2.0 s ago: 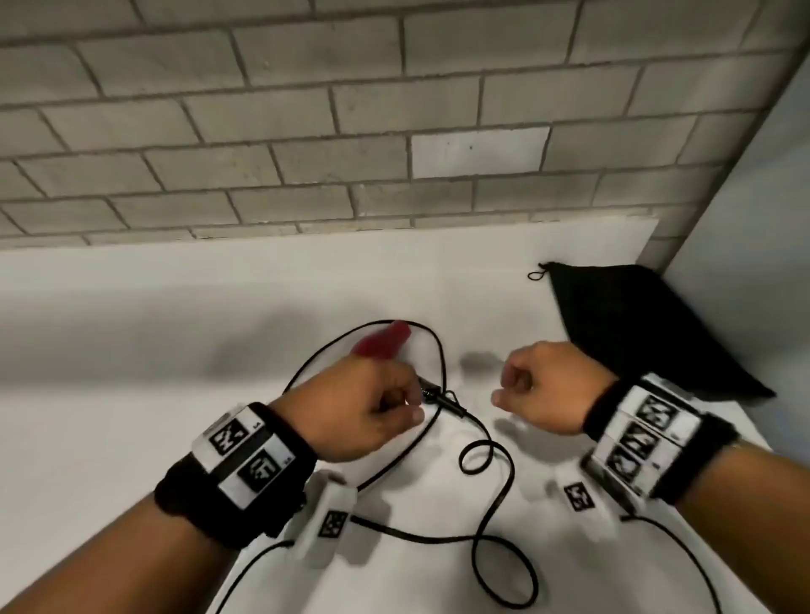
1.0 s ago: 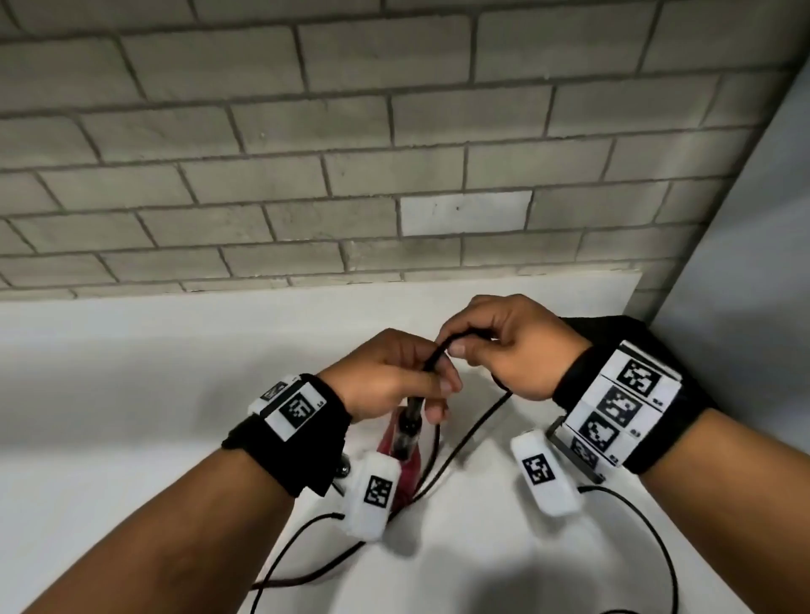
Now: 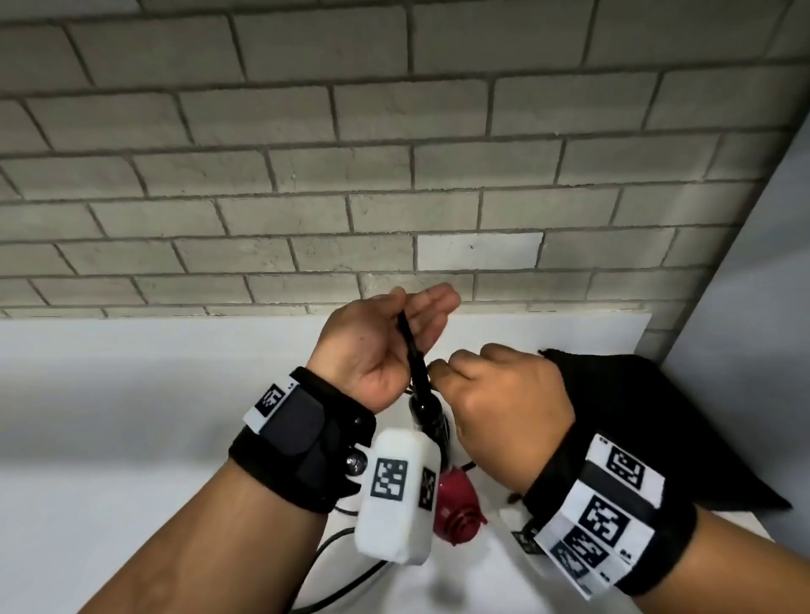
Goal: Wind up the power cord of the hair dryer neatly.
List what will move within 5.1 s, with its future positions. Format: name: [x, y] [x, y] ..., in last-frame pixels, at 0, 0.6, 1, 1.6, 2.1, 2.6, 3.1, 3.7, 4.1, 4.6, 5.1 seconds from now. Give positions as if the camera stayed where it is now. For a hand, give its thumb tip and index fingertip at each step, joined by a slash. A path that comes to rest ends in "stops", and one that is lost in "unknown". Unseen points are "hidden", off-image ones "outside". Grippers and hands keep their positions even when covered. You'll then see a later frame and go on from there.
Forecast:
red hair dryer: [453, 504] [439, 529] [443, 519] [396, 473] [440, 511] [398, 455] [423, 508] [427, 520] [427, 522] [423, 502] [395, 452]
black power cord: [413, 348] [453, 363] [425, 327] [440, 378] [429, 327] [427, 314] [442, 358] [432, 346] [430, 338] [421, 323] [403, 300]
left hand: [401, 291]/[435, 295] [462, 341]/[501, 385] [414, 298]/[479, 304] [464, 321]/[483, 378] [414, 293]/[483, 311] [437, 305]/[457, 312] [458, 379]/[466, 408] [432, 320]/[461, 370] [422, 301]/[459, 350] [399, 287]/[464, 304] [405, 259]/[426, 250]
right hand: [463, 398]/[451, 402] [465, 343]/[466, 341] [459, 355]/[444, 360] [442, 381]/[455, 392] [455, 348]/[434, 355] [424, 361]/[452, 382] [434, 335]/[438, 339] [426, 302]/[452, 316] [449, 298]/[443, 305] [452, 324]/[421, 305] [428, 365]/[443, 396]

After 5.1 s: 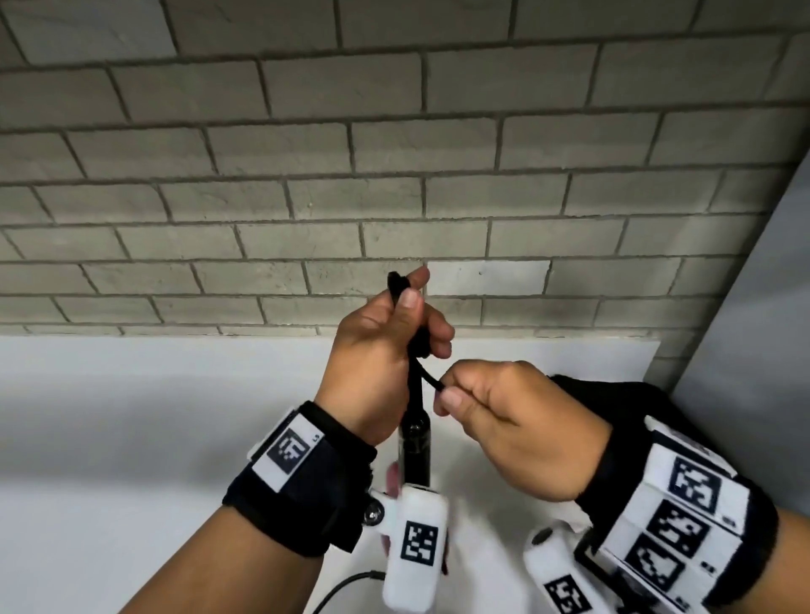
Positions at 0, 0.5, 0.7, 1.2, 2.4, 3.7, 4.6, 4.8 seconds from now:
red hair dryer: [405, 479] [404, 485] [428, 570] [425, 544] [441, 513] [400, 456] [426, 532] [418, 508]
black power cord: [415, 329] [459, 359] [461, 377] [445, 368] [398, 335] [433, 319] [432, 351] [437, 347]
left hand: [418, 290]/[437, 281] [465, 370]/[473, 412] [463, 379]/[487, 418] [438, 344]/[478, 398] [382, 260]/[419, 260] [450, 327]/[462, 347] [432, 325]/[468, 376] [430, 315]/[473, 376]
right hand: [438, 392]/[453, 424] [467, 356]/[467, 363] [458, 358]/[493, 382] [448, 306]/[474, 403] [430, 401]/[432, 415] [437, 283]/[476, 311] [463, 321]/[480, 342] [456, 302]/[495, 360]

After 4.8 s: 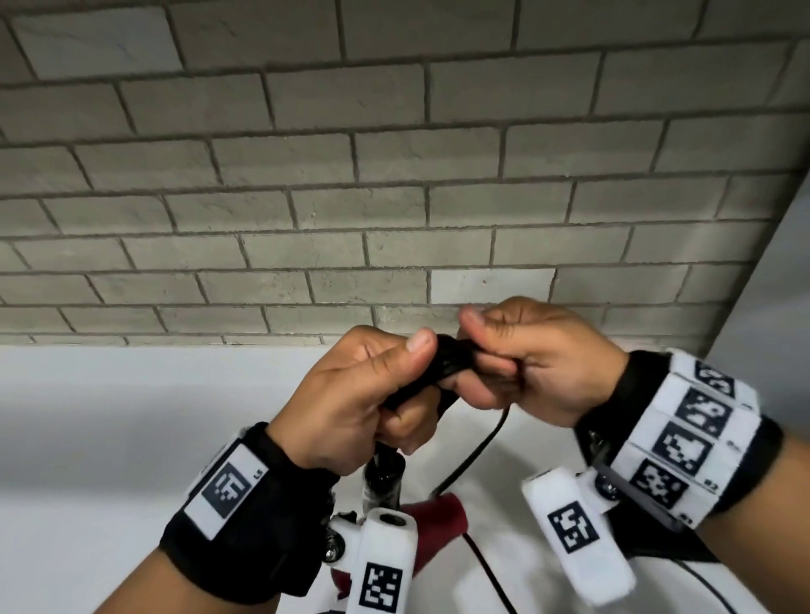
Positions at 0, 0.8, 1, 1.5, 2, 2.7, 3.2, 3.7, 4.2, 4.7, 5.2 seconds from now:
red hair dryer: [425, 532] [437, 563] [443, 566] [444, 540] [462, 536] [430, 478] [427, 501] [424, 540] [455, 581] [461, 559] [443, 530]
black power cord: [443, 363] [387, 334] [395, 331] [385, 314] [385, 306] [414, 289] [428, 342] [452, 374] [468, 379] [433, 344] [399, 296]
left hand: [436, 332]/[480, 392] [363, 283]/[450, 318] [374, 275]/[467, 310] [351, 262]/[442, 277] [344, 260]/[426, 262] [447, 284]/[460, 302] [468, 351]/[450, 382] [475, 397]/[468, 420] [466, 357]/[480, 423] [414, 305]/[484, 358] [364, 248]/[445, 263]
right hand: [462, 318]/[503, 375] [475, 331]/[485, 366] [458, 328]/[488, 379] [456, 312]/[494, 392] [437, 360]/[431, 337] [439, 391]/[426, 413] [468, 437]/[474, 469] [485, 385]/[489, 393] [466, 315]/[461, 413] [470, 308]/[452, 337] [445, 381]/[427, 366]

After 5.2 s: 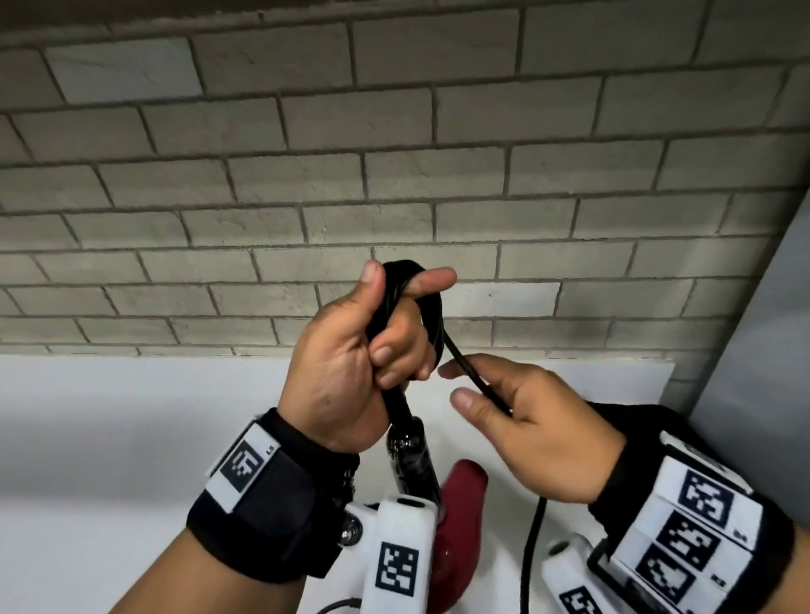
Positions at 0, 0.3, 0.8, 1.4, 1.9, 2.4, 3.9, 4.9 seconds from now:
red hair dryer: [453, 538] [444, 531] [447, 540] [422, 460] [418, 491] [466, 585] [483, 564] [484, 562]
black power cord: [410, 310] [385, 306] [380, 306] [401, 295] [468, 353] [493, 397] [466, 401] [477, 398]
left hand: [377, 265]/[454, 279] [355, 262]/[435, 271] [347, 259]/[432, 268] [399, 255]/[436, 267] [471, 337]/[460, 397] [471, 351]/[469, 413] [432, 315]/[461, 380] [475, 339]/[479, 384]
right hand: [454, 393]/[436, 378] [493, 366]/[498, 390] [499, 324]/[500, 345] [442, 394]/[446, 413] [468, 386]/[483, 397] [470, 412]/[461, 399] [444, 336]/[454, 384] [461, 299]/[492, 343]

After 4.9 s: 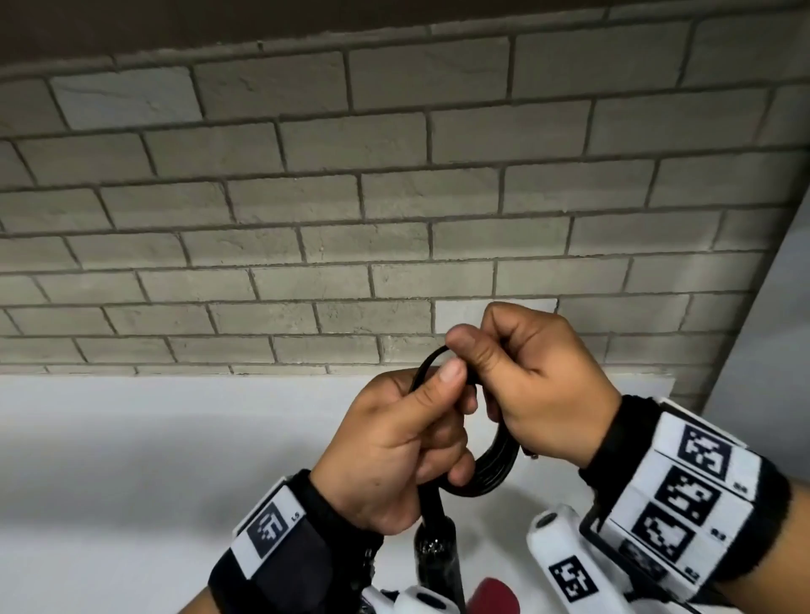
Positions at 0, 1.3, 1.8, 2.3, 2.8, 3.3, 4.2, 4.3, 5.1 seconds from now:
red hair dryer: [478, 599] [459, 561] [462, 565] [414, 538] [505, 542] [462, 548] [444, 517] [447, 517] [473, 523]
black power cord: [471, 424] [457, 382] [459, 389] [388, 370] [460, 356] [456, 357] [447, 364] [456, 362] [465, 361]
left hand: [467, 365]/[473, 410] [462, 339]/[456, 363] [465, 341]/[467, 373] [390, 329]/[381, 354] [449, 300]/[447, 328] [442, 304]/[460, 353] [443, 311]/[442, 338] [455, 311]/[452, 341] [453, 317]/[459, 346]
right hand: [453, 326]/[486, 366] [479, 354]/[470, 360] [443, 400]/[412, 379] [520, 401]/[552, 433] [467, 382]/[460, 375] [454, 368]/[426, 348] [543, 416]/[549, 473] [549, 429]/[521, 459] [515, 382]/[476, 411]

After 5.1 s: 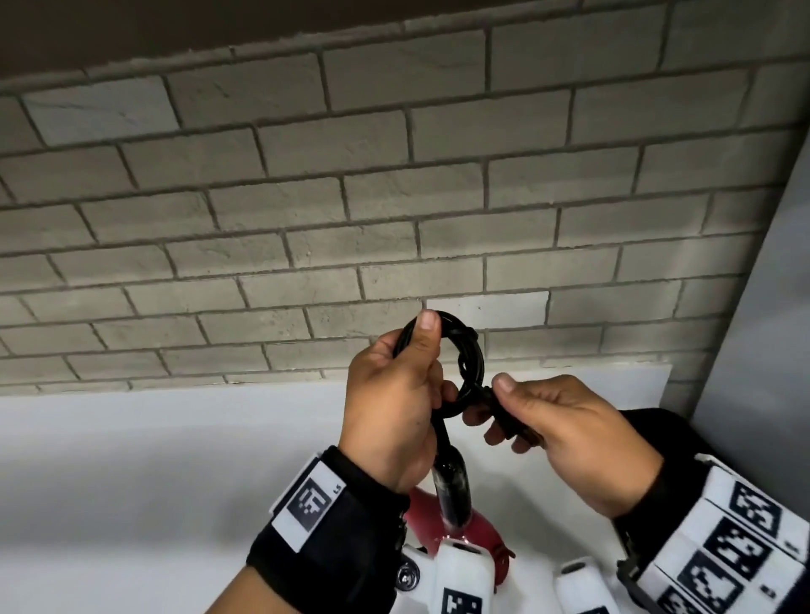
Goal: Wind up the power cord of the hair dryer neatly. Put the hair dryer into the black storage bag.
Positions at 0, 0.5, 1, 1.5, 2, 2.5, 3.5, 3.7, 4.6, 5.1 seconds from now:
red hair dryer: [459, 529] [510, 590] [586, 565] [605, 568] [579, 560] [577, 587] stops
black power cord: [445, 362] [453, 384] [459, 539] [464, 581] stops
black drawstring storage bag: [664, 443] [664, 443] [664, 443] [664, 443] [664, 443] [636, 470] [498, 468] [480, 427] [425, 412] [445, 444]
left hand: [436, 317]/[443, 346] [483, 406]/[434, 384] [468, 556]/[462, 552] [482, 590]/[460, 563] [473, 568]/[465, 538] [474, 530]/[467, 511] [478, 418]/[486, 413] [460, 421]/[446, 415] [392, 384]/[392, 375] [419, 422]/[438, 392]
right hand: [503, 380]/[466, 411] [465, 557]/[448, 523] [564, 608]/[514, 586] [561, 612]/[536, 601] outside/[532, 592] [627, 517]/[633, 515] [507, 423]/[502, 400] [502, 371]/[505, 379] [462, 405]/[457, 417] [476, 456]/[500, 479]

